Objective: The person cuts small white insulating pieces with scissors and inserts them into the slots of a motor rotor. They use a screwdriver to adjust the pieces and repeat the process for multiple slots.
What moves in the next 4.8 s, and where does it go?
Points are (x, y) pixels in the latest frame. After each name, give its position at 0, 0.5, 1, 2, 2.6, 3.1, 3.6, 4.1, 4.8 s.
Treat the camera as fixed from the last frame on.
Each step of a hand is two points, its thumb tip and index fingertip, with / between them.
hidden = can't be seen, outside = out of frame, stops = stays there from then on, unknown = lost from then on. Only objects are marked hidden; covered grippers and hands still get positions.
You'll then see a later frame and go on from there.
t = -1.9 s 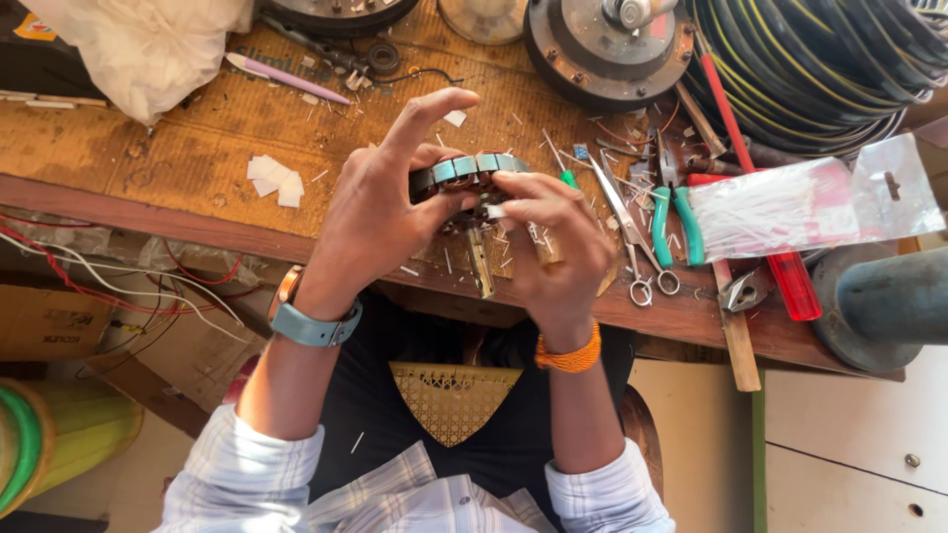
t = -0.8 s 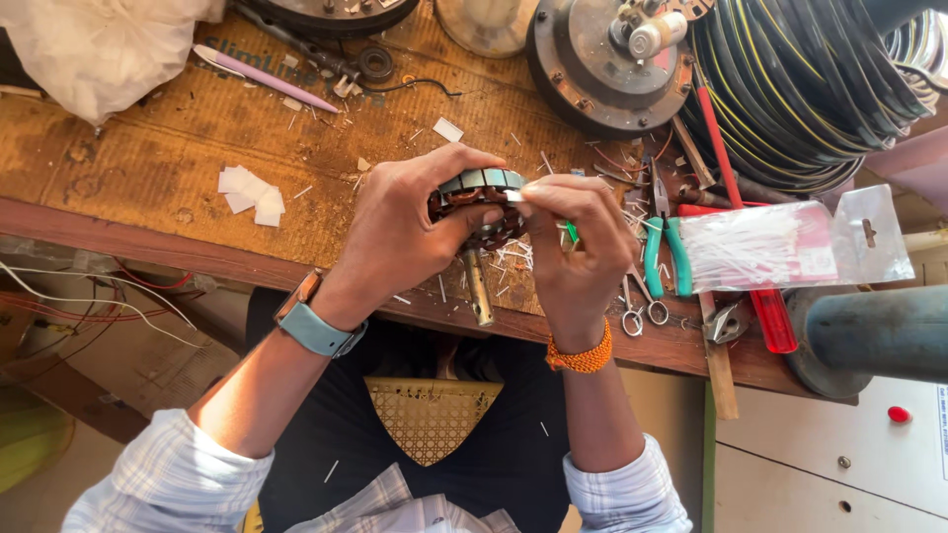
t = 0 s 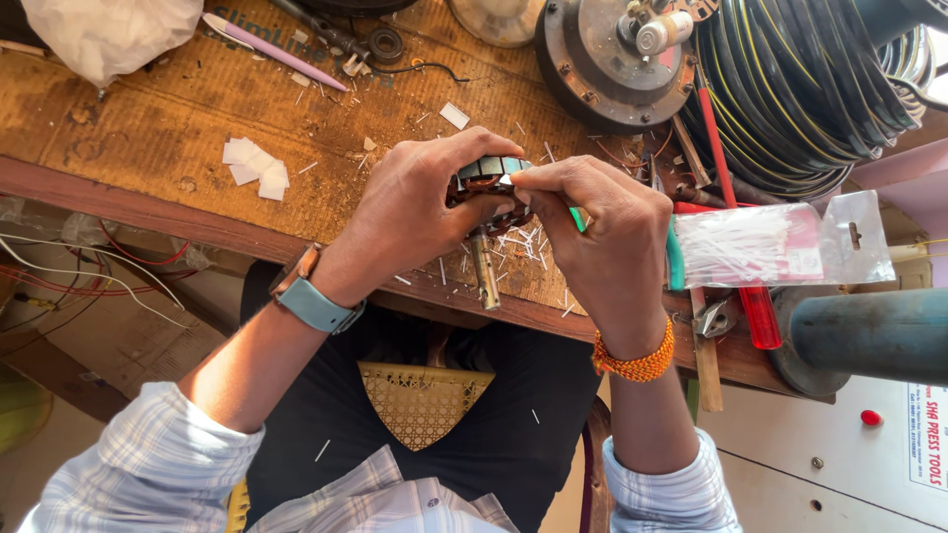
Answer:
motor rotor with copper windings and shaft: (490, 187) (487, 201) (498, 199) (501, 252) (491, 256) (482, 270) (490, 267) (515, 190) (430, 195)
small white insulating piece: (505, 179) (503, 212) (509, 206) hidden hidden hidden hidden hidden hidden
left hand: (515, 209)/(520, 155) (490, 223)/(508, 177) (497, 219)/(516, 177) (493, 277)/(527, 219) (501, 276)/(483, 224) (511, 298)/(479, 248) (520, 289)/(489, 248) (506, 203)/(511, 165) (296, 206)/(260, 152)
right hand: (524, 184)/(523, 172) (522, 215)/(526, 204) (531, 223)/(521, 208) (501, 258)/(534, 222) (496, 275)/(518, 228) (494, 283)/(513, 244) (504, 277)/(518, 243) (643, 280)/(655, 261) (628, 322)/(648, 301)

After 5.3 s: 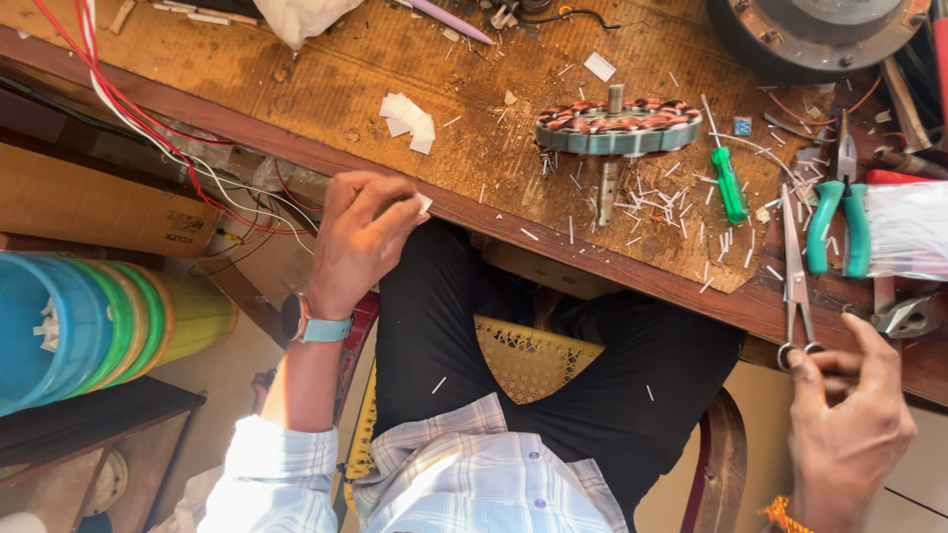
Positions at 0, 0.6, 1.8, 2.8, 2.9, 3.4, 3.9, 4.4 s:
small white insulating piece: (424, 203) (481, 195) (557, 316) (548, 301) (547, 290) (558, 299) (560, 314) (561, 316)
steel scissors: (795, 281) (872, 374) (570, 376) (572, 364) (597, 353) (587, 350) (569, 371) (571, 370)
left hand: (421, 219)/(414, 201) (473, 198)/(470, 190) (553, 308)/(558, 302) (543, 291)/(546, 289) (537, 286)/(541, 286) (552, 293)/(557, 282) (554, 307)/(553, 300) (554, 310)/(554, 303)
right hand: (795, 358)/(854, 321) (736, 361)/(765, 328) (560, 465)/(541, 413) (566, 437)/(547, 416) (570, 429)/(554, 397) (561, 439)/(547, 384) (552, 469)/(536, 406) (559, 468)/(541, 409)

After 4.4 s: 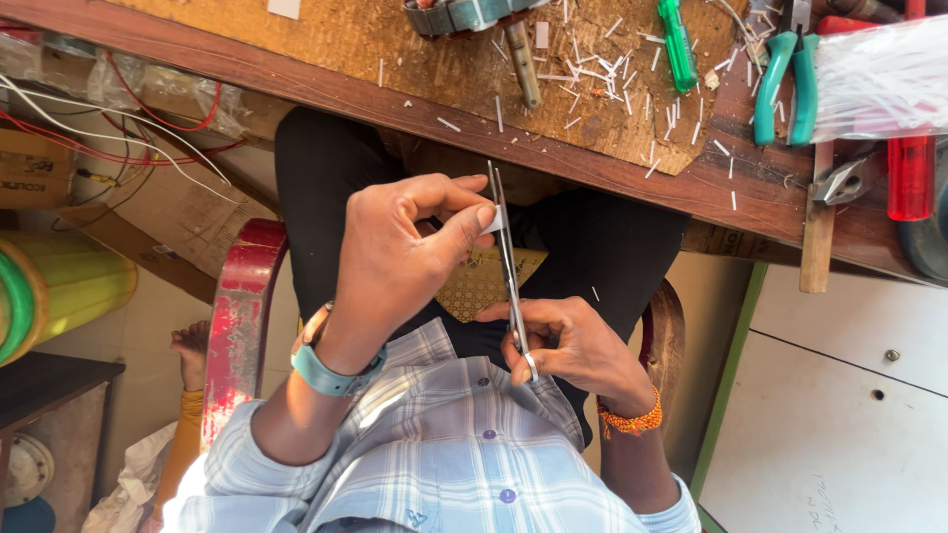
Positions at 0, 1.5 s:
small white insulating piece: (492, 219) (516, 203)
steel scissors: (510, 278) (722, 88)
left hand: (484, 213)/(484, 205) (503, 201)/(507, 192)
right hand: (505, 378)/(483, 322) (536, 221)/(537, 175)

